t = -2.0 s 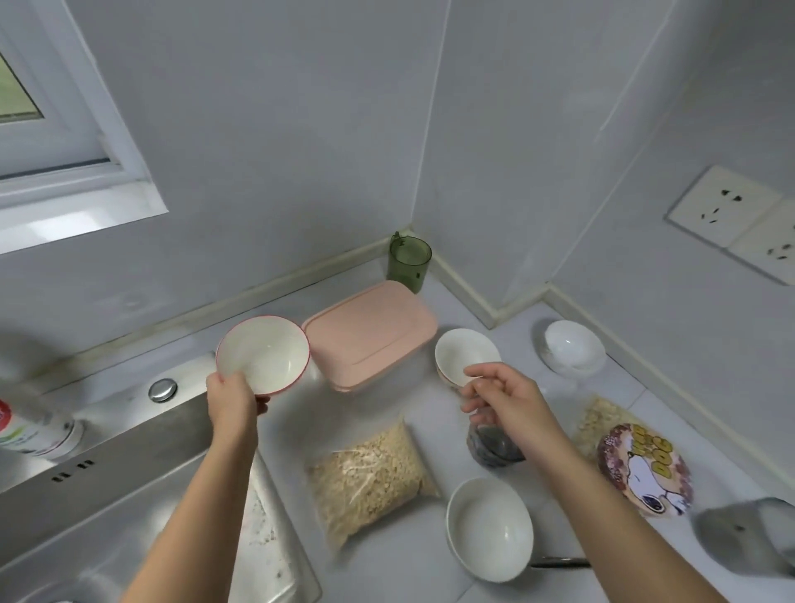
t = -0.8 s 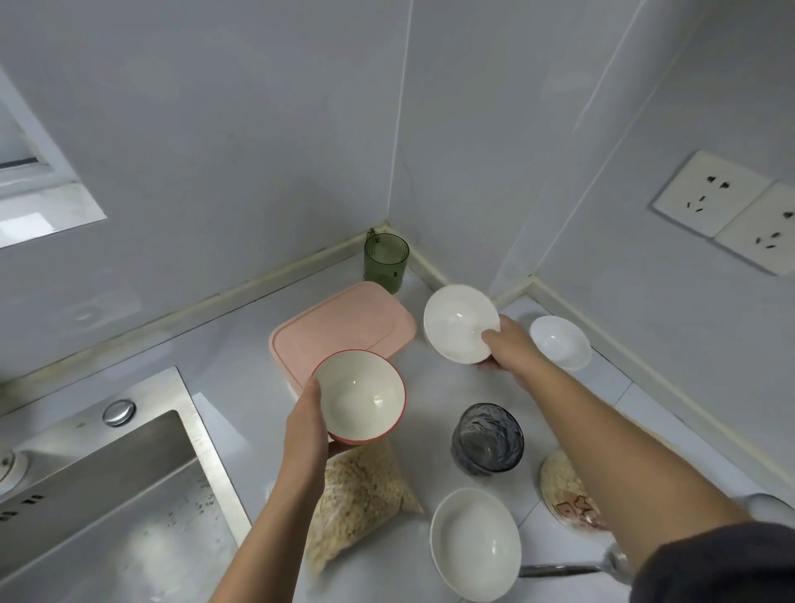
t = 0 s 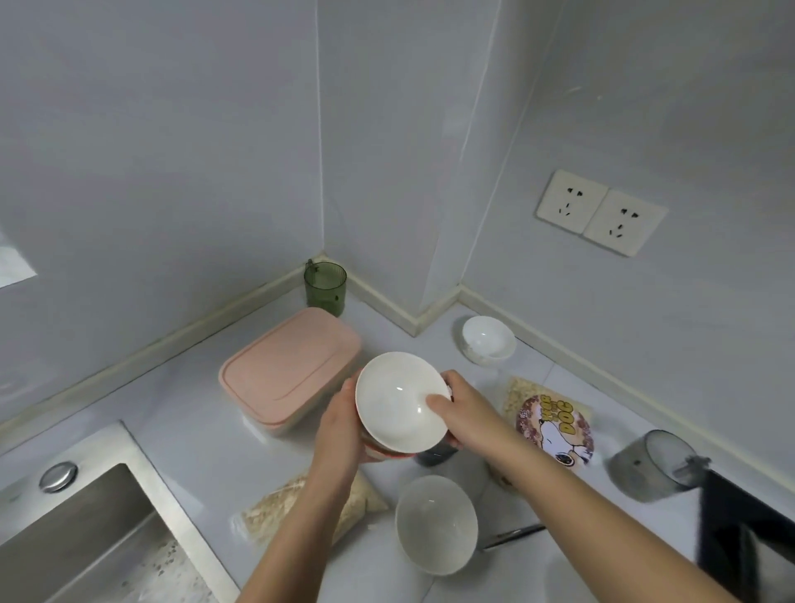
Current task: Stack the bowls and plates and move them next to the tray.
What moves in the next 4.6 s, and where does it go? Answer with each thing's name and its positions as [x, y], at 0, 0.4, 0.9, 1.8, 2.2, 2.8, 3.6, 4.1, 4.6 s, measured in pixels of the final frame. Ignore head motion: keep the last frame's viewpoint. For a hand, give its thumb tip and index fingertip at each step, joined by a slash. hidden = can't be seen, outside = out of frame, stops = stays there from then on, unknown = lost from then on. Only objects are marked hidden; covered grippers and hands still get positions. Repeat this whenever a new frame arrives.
red-rimmed bowl: [396, 419] [503, 465] outside hidden hidden hidden hidden hidden hidden
white bowl: [402, 402] [504, 447] outside hidden hidden hidden hidden hidden hidden
left hand: [373, 387]/[372, 375] [487, 399]/[489, 413] outside unknown
right hand: [430, 395]/[427, 388] [519, 459]/[499, 427] outside unknown

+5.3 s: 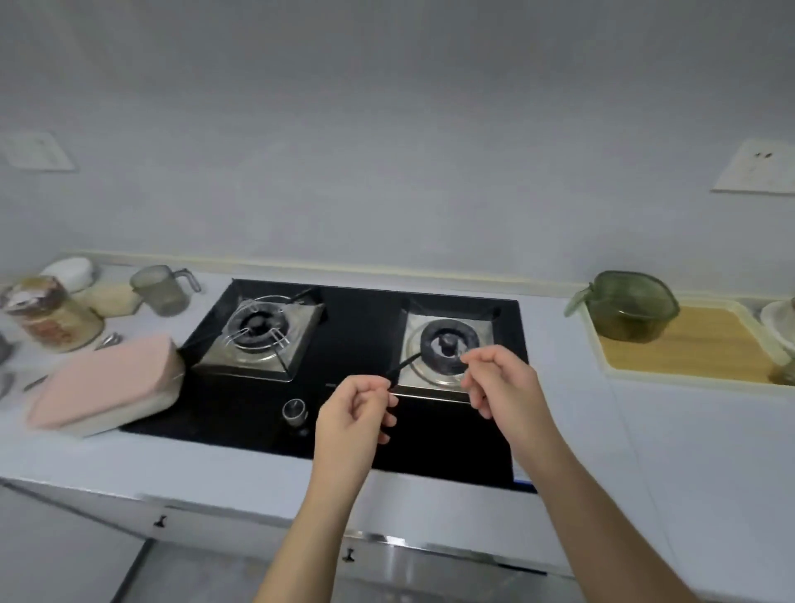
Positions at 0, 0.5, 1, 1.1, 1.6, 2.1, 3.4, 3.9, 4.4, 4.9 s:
white bowl: hidden outside outside outside outside outside [75, 271] [87, 276] [61, 247] [47, 245]
white bowl: [68, 274] [68, 274] [68, 274] [68, 274] [68, 274] [68, 274] [68, 274] [66, 280] [36, 253] [9, 254]
left hand: [380, 395]/[391, 389] [150, 422]/[159, 410] outside outside outside outside [24, 269]/[22, 270] [42, 271]/[52, 281] [1, 238]/[19, 249] outside
right hand: [471, 365]/[457, 364] [259, 369]/[241, 369] [85, 340]/[72, 341] [50, 338]/[37, 340] outside outside [70, 258]/[73, 260] [73, 264]/[80, 272] [42, 233]/[54, 243] [22, 215]/[31, 240]

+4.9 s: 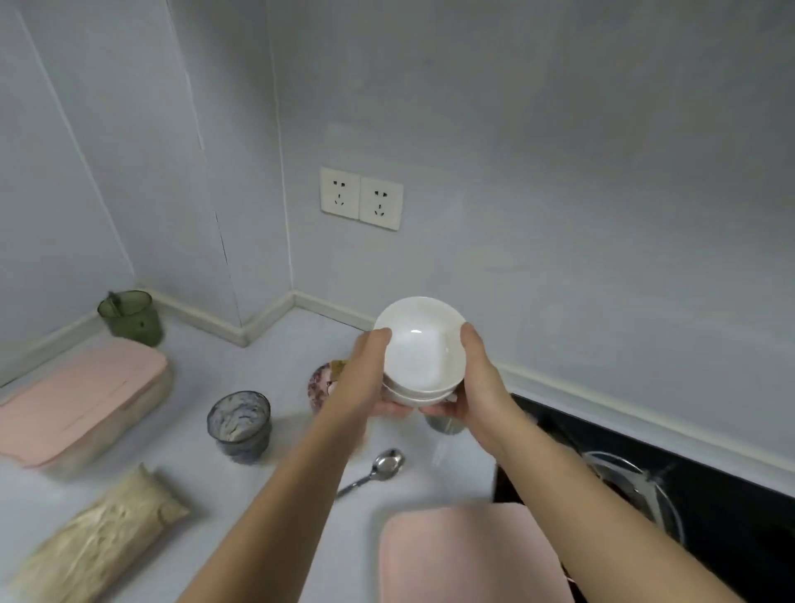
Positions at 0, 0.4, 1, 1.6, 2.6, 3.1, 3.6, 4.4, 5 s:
white bowl: [420, 344] outside outside outside outside outside outside outside outside
white bowl: [419, 368] outside outside outside outside outside outside outside outside
left hand: [390, 333]/[396, 337] outside outside outside outside outside outside outside outside
right hand: [463, 325]/[431, 346] outside outside outside outside outside outside outside outside

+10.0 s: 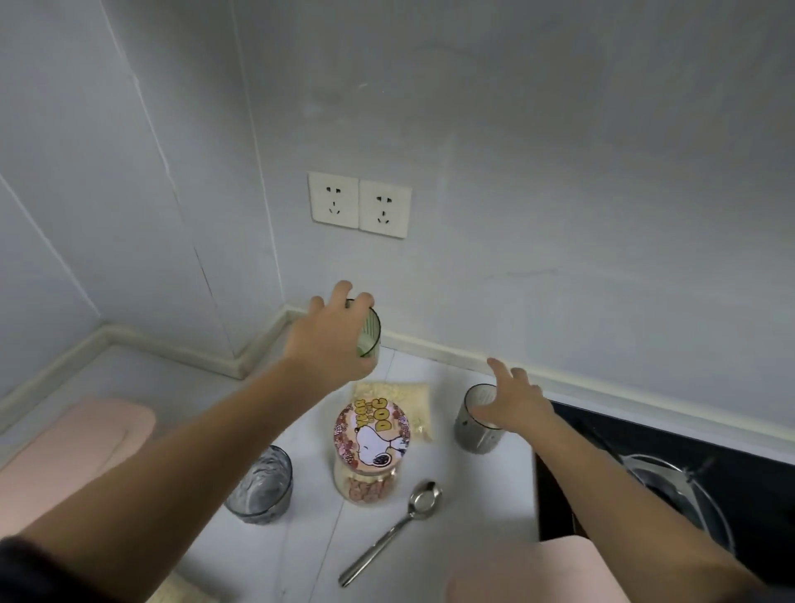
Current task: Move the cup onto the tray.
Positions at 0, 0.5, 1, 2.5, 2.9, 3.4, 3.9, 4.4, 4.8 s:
green ribbed cup: [356, 332] [433, 354] [494, 403] outside outside outside outside outside outside
grey ribbed cup with handle: [481, 419] [485, 419] [544, 442] outside outside outside outside outside outside
left hand: [377, 353]/[368, 301] [455, 376]/[441, 323] [514, 435]/[512, 356] outside outside outside outside outside outside
right hand: [475, 408]/[489, 360] [474, 425]/[487, 387] [538, 462]/[550, 393] outside outside outside outside outside outside

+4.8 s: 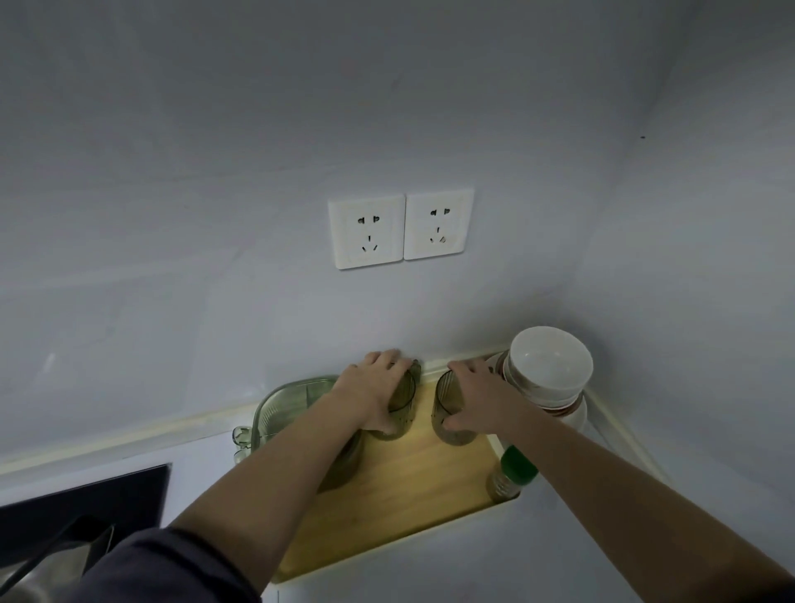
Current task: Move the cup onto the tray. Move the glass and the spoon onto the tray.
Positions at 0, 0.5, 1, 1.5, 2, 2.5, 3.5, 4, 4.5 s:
grey ribbed cup with handle: [456, 407] [442, 395] [438, 384] [438, 381] [438, 379] [438, 377] [445, 383] [445, 383] hidden
left hand: [394, 425]/[412, 353] [393, 404]/[401, 348] [402, 403]/[395, 343] [395, 405]/[388, 348] [397, 407]/[393, 343] [398, 405]/[389, 348] outside/[201, 562] unknown
right hand: [443, 420]/[448, 362] [437, 409]/[438, 357] [426, 394]/[435, 349] [429, 393]/[442, 355] [426, 391]/[442, 340] [435, 390]/[443, 332] [299, 562]/[320, 471] unknown

